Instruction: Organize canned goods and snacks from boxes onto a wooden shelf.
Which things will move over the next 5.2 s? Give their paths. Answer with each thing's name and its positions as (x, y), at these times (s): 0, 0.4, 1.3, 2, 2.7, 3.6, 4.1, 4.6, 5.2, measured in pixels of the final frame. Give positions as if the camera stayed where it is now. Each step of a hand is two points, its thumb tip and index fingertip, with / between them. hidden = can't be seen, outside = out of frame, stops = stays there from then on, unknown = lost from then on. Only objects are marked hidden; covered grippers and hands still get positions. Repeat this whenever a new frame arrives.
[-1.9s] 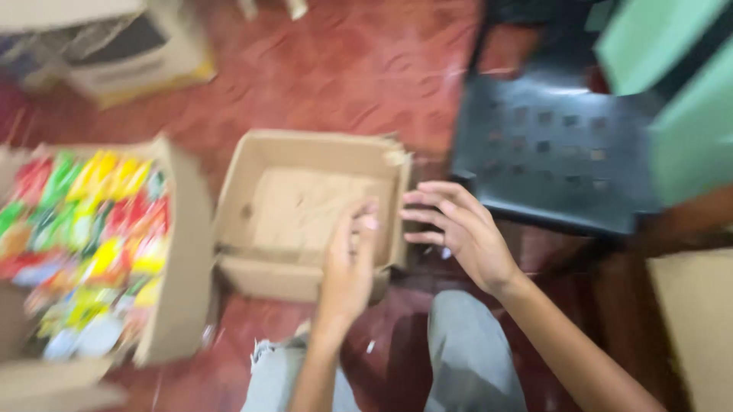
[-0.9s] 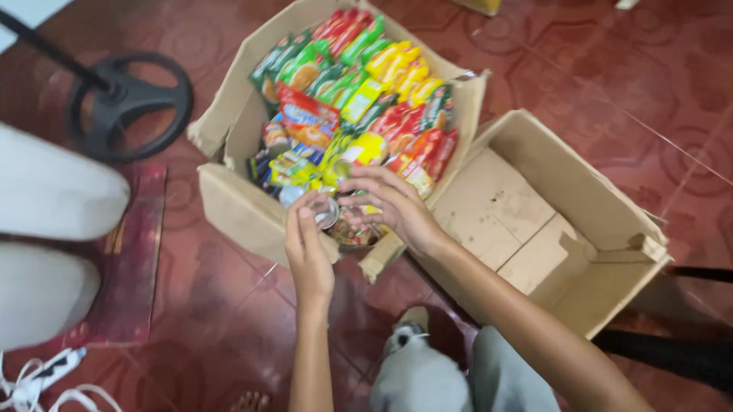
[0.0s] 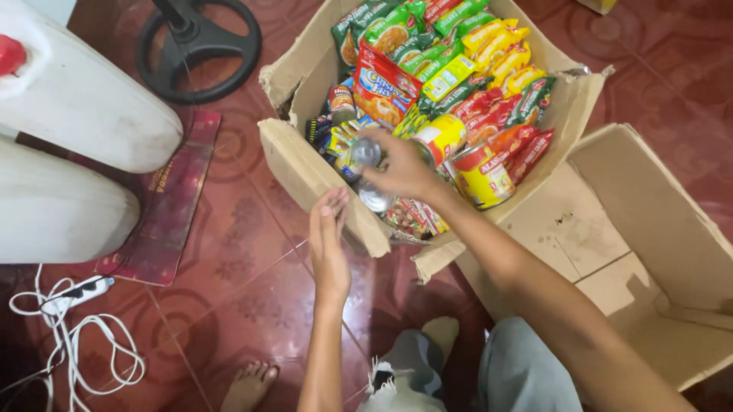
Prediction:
green peas can: (363, 157) (411, 203) (438, 238) (413, 249) (437, 255) (715, 353) outside hidden hidden
left hand: (322, 210)/(337, 192) (388, 215)/(387, 197) (425, 250)/(418, 226) (391, 252)/(402, 223) (397, 259)/(408, 224) (624, 308)/(627, 281) outside unknown
right hand: (364, 171)/(360, 138) (416, 172)/(406, 159) (448, 220)/(417, 207) (431, 222)/(404, 199) (449, 219)/(409, 213) (700, 337)/(659, 303) outside unknown

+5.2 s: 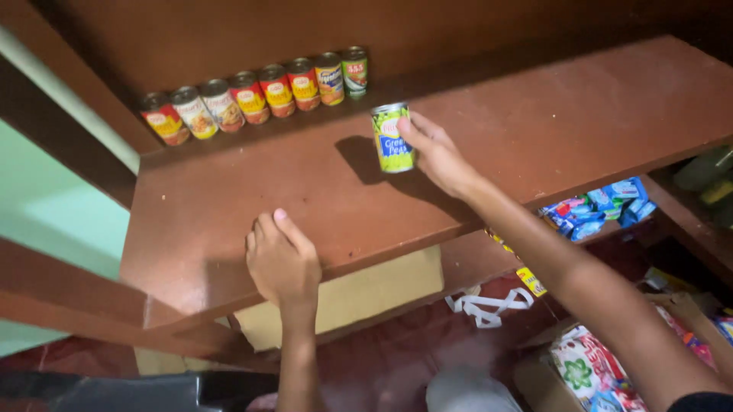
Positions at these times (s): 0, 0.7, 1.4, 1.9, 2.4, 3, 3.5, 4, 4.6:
green peas can: (393, 138) (386, 63) hidden hidden hidden hidden hidden hidden hidden
left hand: (282, 217)/(283, 226) (276, 205)/(275, 217) (258, 247)/(252, 246) outside outside outside outside outside outside
right hand: (405, 124)/(385, 122) (391, 56)/(391, 41) unknown

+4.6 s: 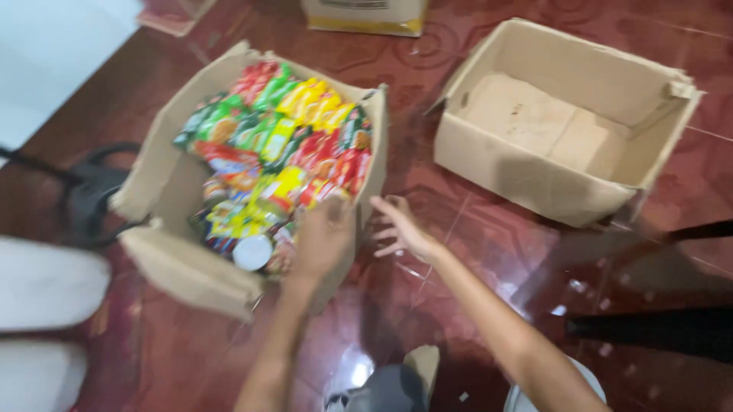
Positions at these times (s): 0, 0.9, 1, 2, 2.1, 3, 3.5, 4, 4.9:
cardboard box of snack packets and cans: (258, 183) (291, 162) (290, 162) (295, 181) (304, 191) (378, 255) (372, 249) (375, 247) (367, 260)
left hand: (345, 218)/(343, 210) (275, 248)/(255, 251) (275, 249)/(254, 251) (285, 291)/(263, 279) (290, 293)/(267, 283) (299, 341)/(290, 317) (306, 330)/(307, 318) (304, 332)/(309, 327) (274, 354)/(265, 341)
right hand: (379, 202)/(386, 200) (362, 208)/(365, 216) (363, 211)/(367, 218) (398, 258)/(401, 269) (406, 267)/(411, 279) (529, 394)/(529, 400) (532, 388)/(524, 379) (520, 375)/(525, 358) (517, 354)/(543, 328)

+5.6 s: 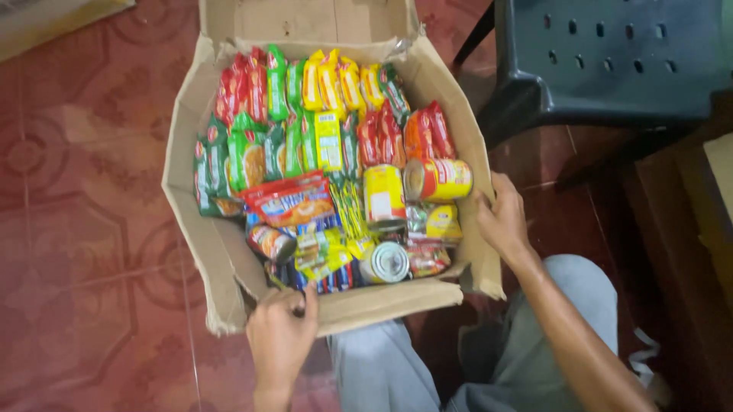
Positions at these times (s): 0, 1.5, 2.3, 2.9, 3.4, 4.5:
cardboard box of snack packets and cans: (332, 183) (325, 223) (331, 234) (347, 227) (361, 230) (361, 230)
Hunt's pork and beans can: (271, 243) (271, 243) (271, 257) (346, 264) (393, 275) outside
left hand: (310, 290)/(299, 316) (290, 316)/(288, 316) (273, 334)/(266, 329) (294, 292)/(291, 302) (372, 292)/(389, 263) outside
right hand: (478, 198)/(478, 181) (309, 285)/(298, 266) (264, 284)/(284, 261) (355, 259)/(348, 240) (428, 257)/(399, 246) outside

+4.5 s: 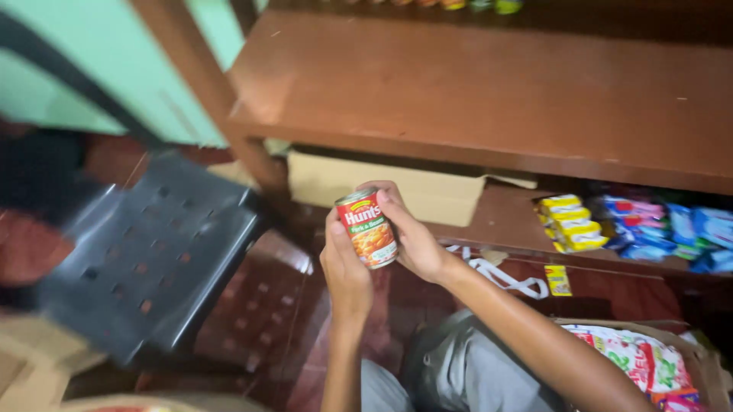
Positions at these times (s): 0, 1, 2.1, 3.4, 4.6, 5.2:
Hunt's pork and beans can: (368, 229) outside outside hidden hidden hidden
left hand: (335, 222)/(353, 202) (543, 11)/(542, 14) (548, 16)/(543, 19) outside outside outside
right hand: (386, 194)/(362, 191) outside outside outside outside outside

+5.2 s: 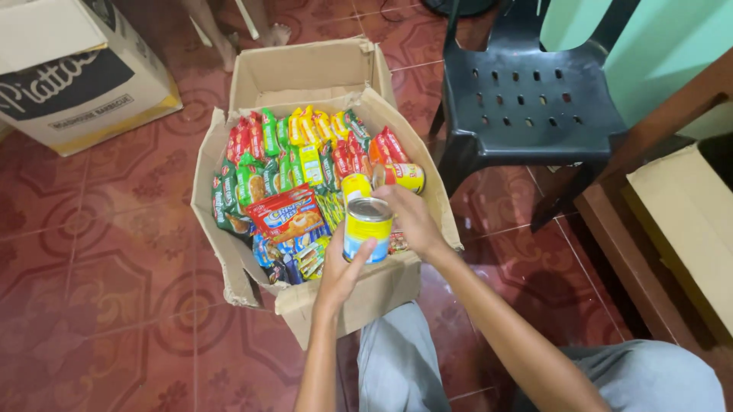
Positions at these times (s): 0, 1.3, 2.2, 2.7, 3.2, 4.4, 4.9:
blue and yellow Cow Bell condensed milk can: (368, 229) outside outside outside outside hidden hidden
left hand: (376, 243)/(362, 216) (694, 188)/(706, 203) outside outside outside outside (564, 211)/(565, 201)
right hand: (375, 203)/(377, 196) outside/(725, 201) outside outside outside outside (705, 185)/(644, 179)

